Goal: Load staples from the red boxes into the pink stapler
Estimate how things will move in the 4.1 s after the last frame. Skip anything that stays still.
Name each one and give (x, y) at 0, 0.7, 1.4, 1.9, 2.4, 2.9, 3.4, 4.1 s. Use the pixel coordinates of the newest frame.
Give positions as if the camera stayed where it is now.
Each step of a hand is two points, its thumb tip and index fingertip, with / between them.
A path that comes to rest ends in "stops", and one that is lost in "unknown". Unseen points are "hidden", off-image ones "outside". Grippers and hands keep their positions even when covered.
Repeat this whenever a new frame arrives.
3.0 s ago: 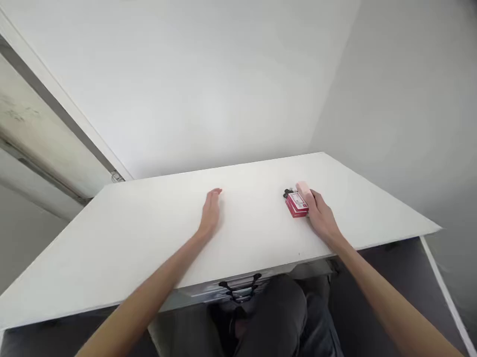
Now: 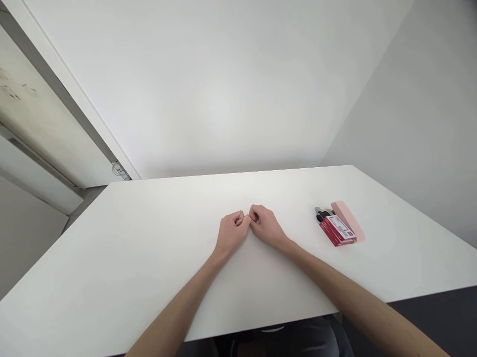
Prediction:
left hand: (247, 219)/(234, 225) (240, 222)/(225, 224) (237, 219)/(224, 221) (238, 215)/(223, 216) (243, 213)/(229, 218) stops
right hand: (251, 218)/(256, 221) (254, 228)/(260, 225) (256, 230)/(259, 226) (256, 225)/(259, 225) (256, 221)/(263, 223) (257, 218)/(269, 219) stops

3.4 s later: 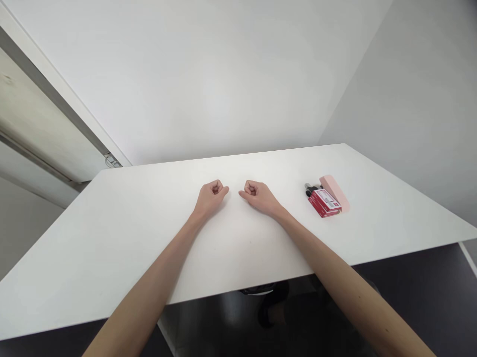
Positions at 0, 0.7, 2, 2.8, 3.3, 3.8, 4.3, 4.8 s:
pink stapler: (336, 192) (336, 192) (336, 192) (336, 192) (334, 194) (332, 192) (329, 190) (325, 191)
red staple box: (327, 200) (327, 200) (327, 200) (327, 200) (327, 200) (324, 201) (321, 201) (315, 200)
red staple box: (323, 207) (323, 207) (323, 207) (323, 207) (323, 207) (320, 207) (316, 207) (311, 208)
red staple box: (321, 212) (321, 212) (321, 212) (321, 212) (321, 212) (317, 212) (314, 212) (308, 213)
right hand: (241, 195)/(253, 195) (241, 195)/(252, 196) (248, 205)/(261, 207) (363, 215)/(365, 197) (360, 198)/(351, 187) unknown

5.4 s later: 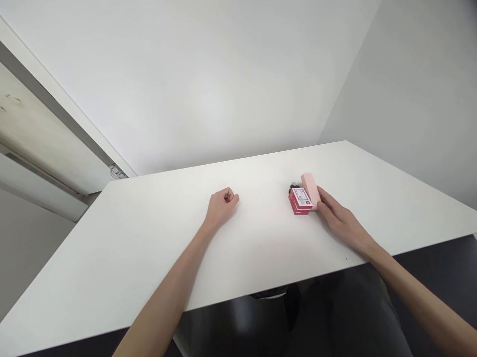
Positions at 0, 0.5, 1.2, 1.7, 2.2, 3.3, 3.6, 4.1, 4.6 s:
pink stapler: (311, 190) (284, 190) (259, 195) (259, 194) (261, 196) (261, 196) (261, 196) (261, 196) (256, 194)
red staple box: (301, 198) (276, 199) (251, 204) (251, 202) (211, 205) (137, 231) (149, 223) (153, 224) (156, 226)
red staple box: (298, 207) (274, 208) (250, 214) (251, 211) (214, 215) (145, 240) (143, 239) stops
red staple box: (297, 212) (273, 213) (250, 218) hidden hidden (171, 219) stops
bunch of black-headed keys: (294, 186) (270, 187) (247, 192) hidden hidden (158, 208) stops
left hand: (237, 199)/(227, 203) (243, 196)/(235, 200) (266, 226)/(254, 183) (262, 217)/(252, 184) (224, 215)/(212, 191) (152, 232)/(136, 220) (163, 228)/(146, 211) (184, 230)/(177, 212) (231, 203)/(230, 191)
right hand: (319, 202)/(314, 186) (294, 200)/(286, 186) (268, 206)/(259, 189) (270, 204)/(263, 188) (271, 206)/(264, 189) (272, 209)/(265, 194) (272, 209)/(265, 193) (268, 213)/(265, 192) (253, 205)/(258, 179)

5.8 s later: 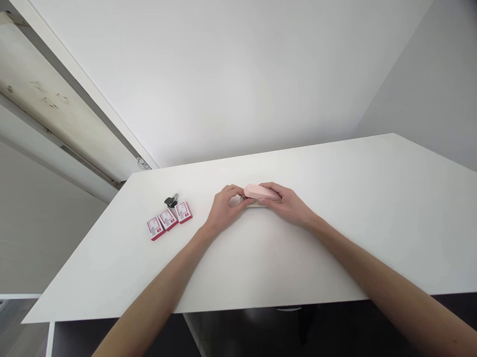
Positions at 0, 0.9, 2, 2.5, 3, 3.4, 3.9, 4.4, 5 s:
pink stapler: (260, 193) (260, 194) (261, 196) (260, 197) (259, 199) (258, 201) (259, 199) (259, 201) (258, 203)
left hand: (253, 199)/(250, 199) (254, 201)/(250, 200) (260, 211)/(256, 203) (261, 212)/(260, 208) (258, 209)/(260, 209) (256, 207)/(259, 210) (256, 206)/(257, 210) (257, 209)/(261, 210) (260, 210)/(260, 211)

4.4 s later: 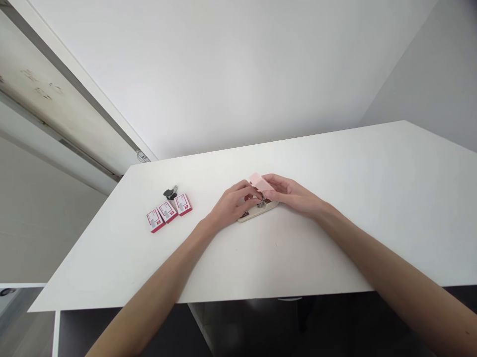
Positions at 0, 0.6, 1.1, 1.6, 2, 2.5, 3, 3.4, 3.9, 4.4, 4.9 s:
pink stapler: (261, 191) (260, 194) (262, 193) (269, 179) (266, 179) (256, 178) (256, 180) (247, 179) (225, 168) (200, 169) (206, 173)
red staple box: (183, 204) (183, 204) (183, 204) (183, 204) (183, 204) (183, 204) (183, 204) (183, 204) (183, 204) (183, 204) (192, 209)
strip of metal staples: hidden hidden (237, 176) (229, 173) (238, 179) (252, 176) (267, 173) (275, 166) (274, 167) stops
left hand: (259, 200)/(262, 201) (261, 201)/(262, 202) (234, 172)/(236, 179) (227, 167)/(229, 175) (237, 172)/(237, 179) (256, 184)/(253, 182) (260, 187)/(258, 191) (259, 197)/(264, 186) (233, 189)/(245, 173) (221, 190)/(212, 165) (231, 209)/(219, 186)
right hand: (263, 192)/(254, 186) (265, 195)/(253, 190) (265, 191)/(255, 184) (268, 178)/(264, 170) (266, 180)/(263, 171) (265, 184)/(257, 173) (268, 178)/(263, 177) (278, 168)/(271, 167) (279, 168)/(272, 169) stops

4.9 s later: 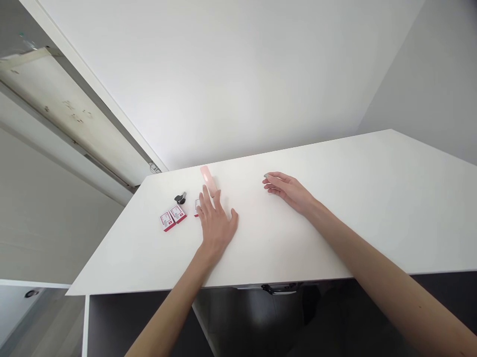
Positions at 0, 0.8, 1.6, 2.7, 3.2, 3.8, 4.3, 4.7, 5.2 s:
red staple box: (198, 208) (244, 213) (252, 189) (263, 202) stops
strip of metal staples: (266, 176) (265, 176) (264, 177) (263, 183) (255, 198) (255, 204) hidden hidden hidden
left hand: (231, 210)/(221, 190) (248, 221)/(245, 199) (255, 193)/(246, 179) (255, 197)/(247, 189) (247, 197)/(248, 191) (249, 194)/(250, 192) (258, 202)/(257, 192) (255, 201)/(260, 193) (258, 204)/(261, 193)
right hand: (269, 176)/(265, 178) (269, 177)/(264, 178) (266, 179)/(263, 179) (261, 186)/(262, 185) (256, 202)/(255, 197) (264, 191)/(262, 193) stops

